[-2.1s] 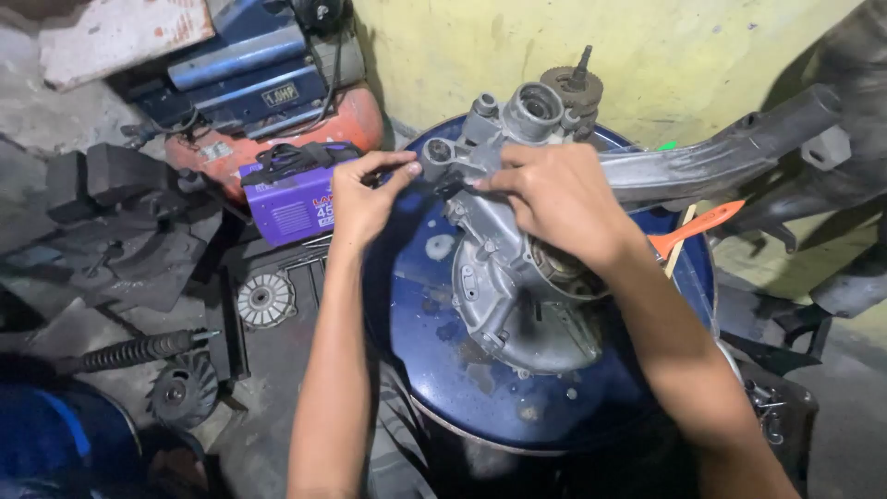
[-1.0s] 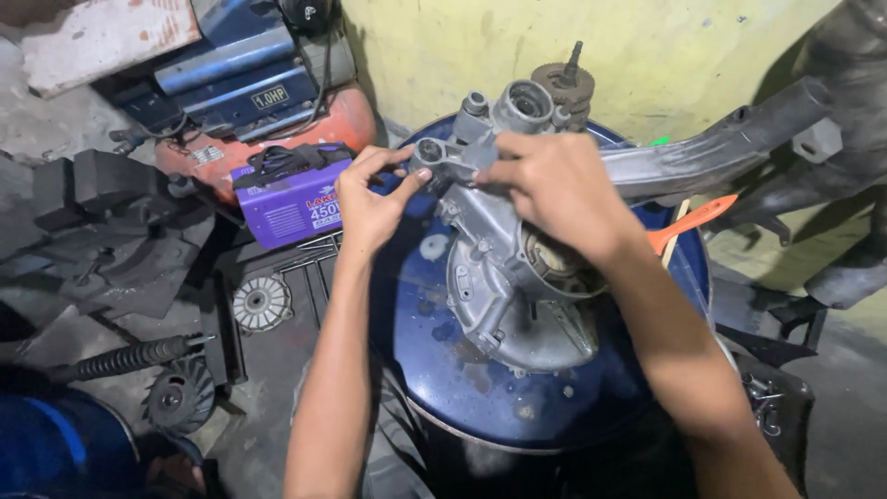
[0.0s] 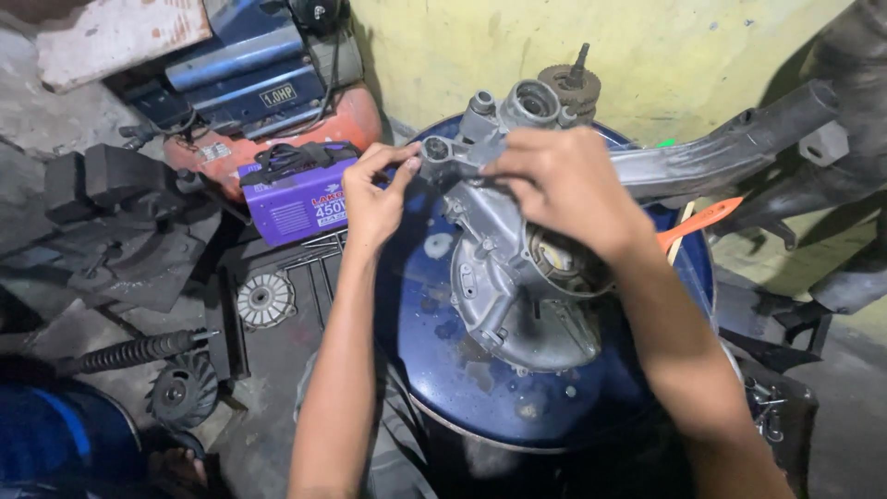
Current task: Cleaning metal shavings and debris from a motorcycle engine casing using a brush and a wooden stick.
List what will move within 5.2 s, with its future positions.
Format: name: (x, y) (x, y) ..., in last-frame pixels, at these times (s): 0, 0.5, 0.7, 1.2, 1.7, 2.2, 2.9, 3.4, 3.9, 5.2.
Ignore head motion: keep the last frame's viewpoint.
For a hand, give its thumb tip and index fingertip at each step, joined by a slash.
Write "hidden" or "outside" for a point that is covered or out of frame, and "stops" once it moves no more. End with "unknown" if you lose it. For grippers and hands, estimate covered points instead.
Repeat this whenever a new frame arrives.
wooden-handled wire brush: (678, 238) (678, 238) (678, 238) (678, 238) (678, 238) (678, 238) (744, 269) (821, 275) (864, 292) outside
small dark toothbrush: (468, 171) (447, 172) (463, 217) (703, 211) (732, 311) hidden hidden hidden hidden hidden
left hand: (419, 159)/(421, 148) (426, 169)/(421, 145) (416, 166)/(421, 148) (429, 163)/(425, 147) (423, 160)/(422, 150) (421, 159)/(420, 148) (423, 159)/(424, 148) (421, 159)/(422, 152) (444, 158)/(431, 133) (436, 150)/(429, 126)
right hand: (501, 179)/(499, 186) (483, 195)/(477, 197) (492, 234)/(480, 224) (730, 226)/(725, 214) (724, 318)/(717, 305) (692, 241)/(711, 203) (741, 224)/(753, 212) (834, 232)/(841, 234) outside (884, 291)/outside

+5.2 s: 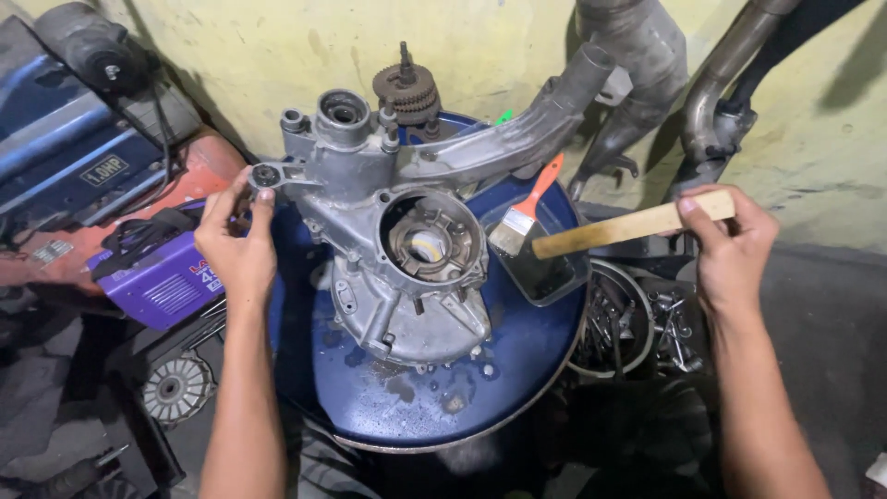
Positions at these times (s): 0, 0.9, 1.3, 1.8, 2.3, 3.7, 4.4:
wooden-handled wire brush: (632, 226) (396, 229) (378, 209) (356, 200) (360, 214) (355, 208) (377, 162)
left hand: (263, 191)/(248, 170) (238, 202)/(242, 184) (239, 199)/(242, 181) (252, 200)/(251, 187) (257, 193)/(254, 168) stops
right hand: (680, 202)/(685, 195) (468, 266)/(453, 228) (447, 215)/(413, 200) (426, 210)/(391, 187) (419, 221)/(388, 202) (399, 219)/(388, 199) (438, 171)/(426, 154)

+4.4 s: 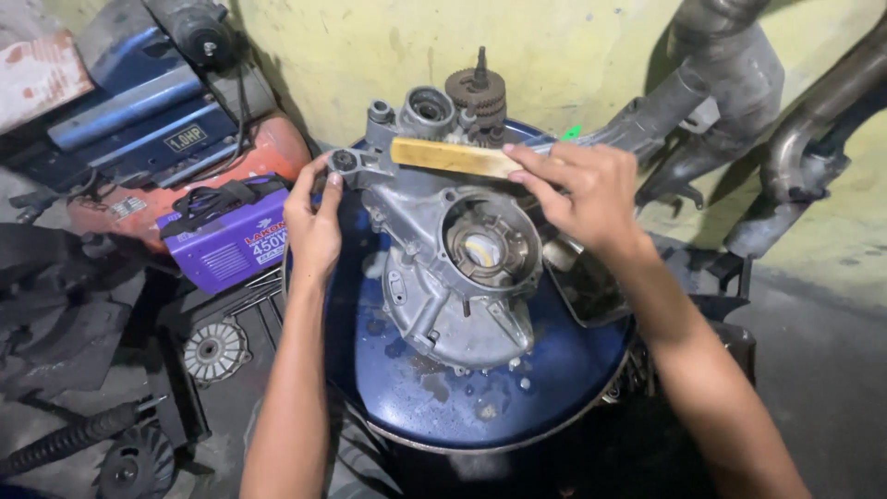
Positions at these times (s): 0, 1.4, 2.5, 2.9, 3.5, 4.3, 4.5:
wooden-handled wire brush: (471, 161) (520, 180) (495, 170) (484, 178) (472, 194) (515, 175) (486, 190)
left hand: (335, 172)/(334, 150) (354, 182)/(330, 155) stops
right hand: (517, 177)/(508, 158) (559, 184)/(555, 167) (527, 177)/(522, 162) (522, 173)/(511, 157) (507, 196)/(498, 176) (550, 179)/(550, 165) (521, 196)/(519, 181)

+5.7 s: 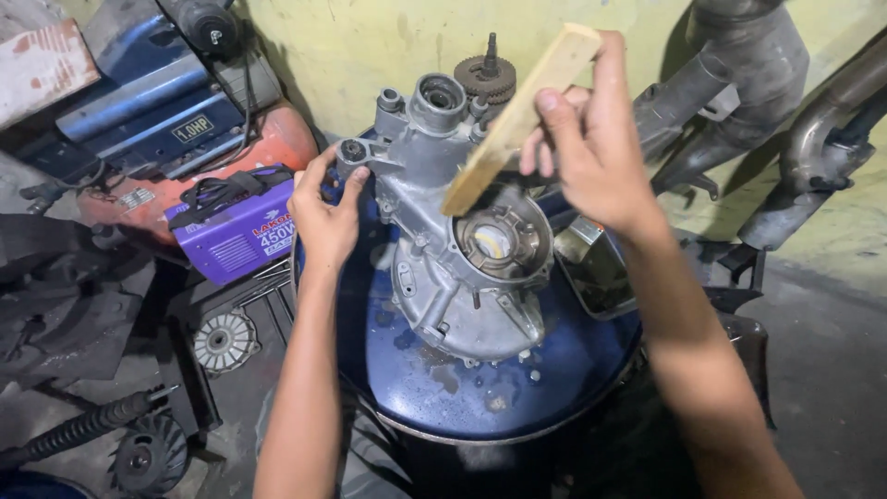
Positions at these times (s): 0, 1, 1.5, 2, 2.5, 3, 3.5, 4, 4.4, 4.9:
wooden-handled wire brush: (520, 121) (486, 93) (520, 92) (536, 188) (450, 184) (407, 169) (356, 128) (370, 147) (401, 183) (392, 188)
left hand: (359, 169)/(343, 146) (361, 171)/(345, 145) (366, 168)/(339, 143) (360, 171)/(339, 147) (343, 157)/(339, 141) (341, 166)/(339, 150) (343, 164)/(336, 146) stops
right hand: (545, 87)/(553, 62) (485, 104)/(493, 67) (510, 102)/(540, 64) (547, 191)/(561, 168) (494, 236)/(474, 204) (445, 211)/(422, 181) (390, 179)/(372, 147) (399, 194)/(381, 160) (431, 228)/(415, 197) (424, 239)/(405, 203)

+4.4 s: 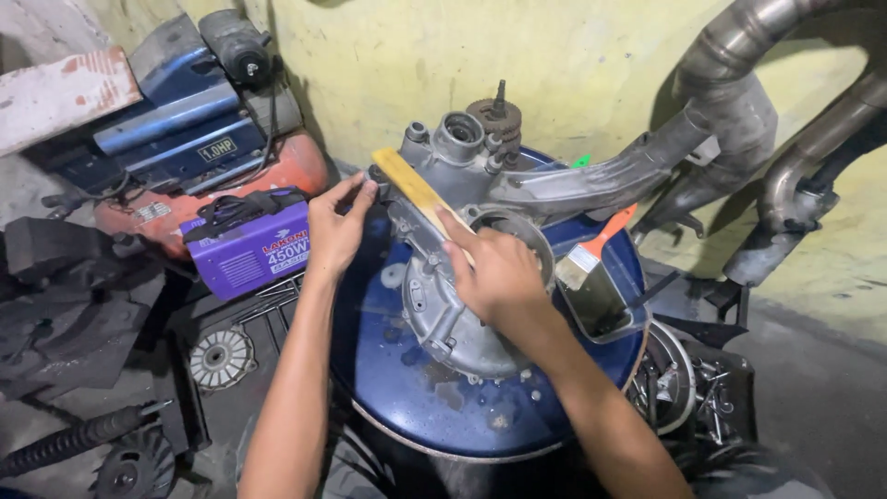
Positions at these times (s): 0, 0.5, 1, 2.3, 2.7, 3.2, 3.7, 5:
wooden-handled wire brush: (427, 205) (418, 209) (424, 207) (397, 165) (462, 214) (466, 219) (416, 200) (392, 195)
right hand: (452, 246)/(437, 219) (445, 256)/(427, 223) (453, 258)/(435, 222) (428, 207)/(411, 180) (503, 257)/(484, 228) (511, 256)/(483, 234) (450, 207)/(446, 212) (422, 170)/(421, 159)

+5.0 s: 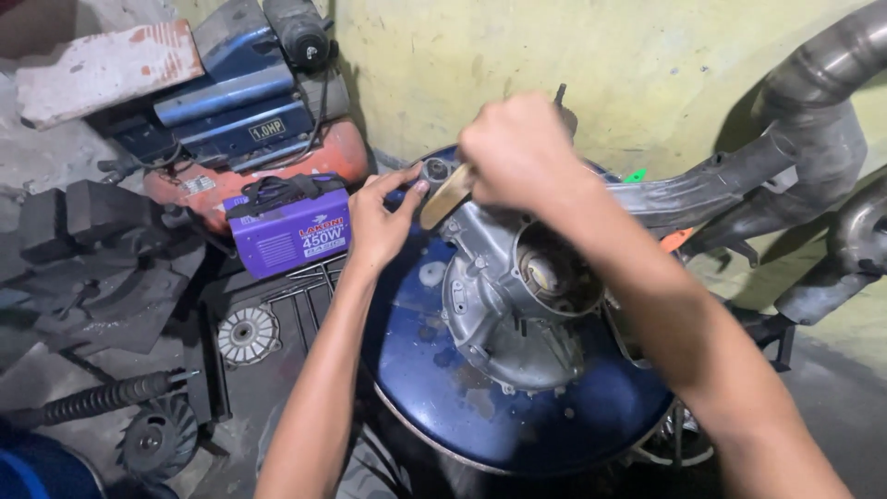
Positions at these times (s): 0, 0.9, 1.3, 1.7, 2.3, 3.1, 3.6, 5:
wooden-handled wire brush: (450, 194) (458, 181) (454, 188) (442, 192) (427, 205) (417, 170) (430, 112) (426, 151)
left hand: (422, 186)/(421, 169) (431, 201)/(422, 164) (416, 185)/(419, 168) (411, 181)/(420, 166) (395, 179)/(418, 169) (402, 186)/(411, 165) (410, 174)/(403, 157) (431, 200)/(415, 174)
right hand: (484, 172)/(484, 161) (503, 155)/(513, 158) (489, 170)/(489, 169) (478, 183)/(476, 178) (450, 184)/(450, 177) (400, 172)/(437, 126) (426, 117)/(407, 34) (420, 140)/(417, 134)

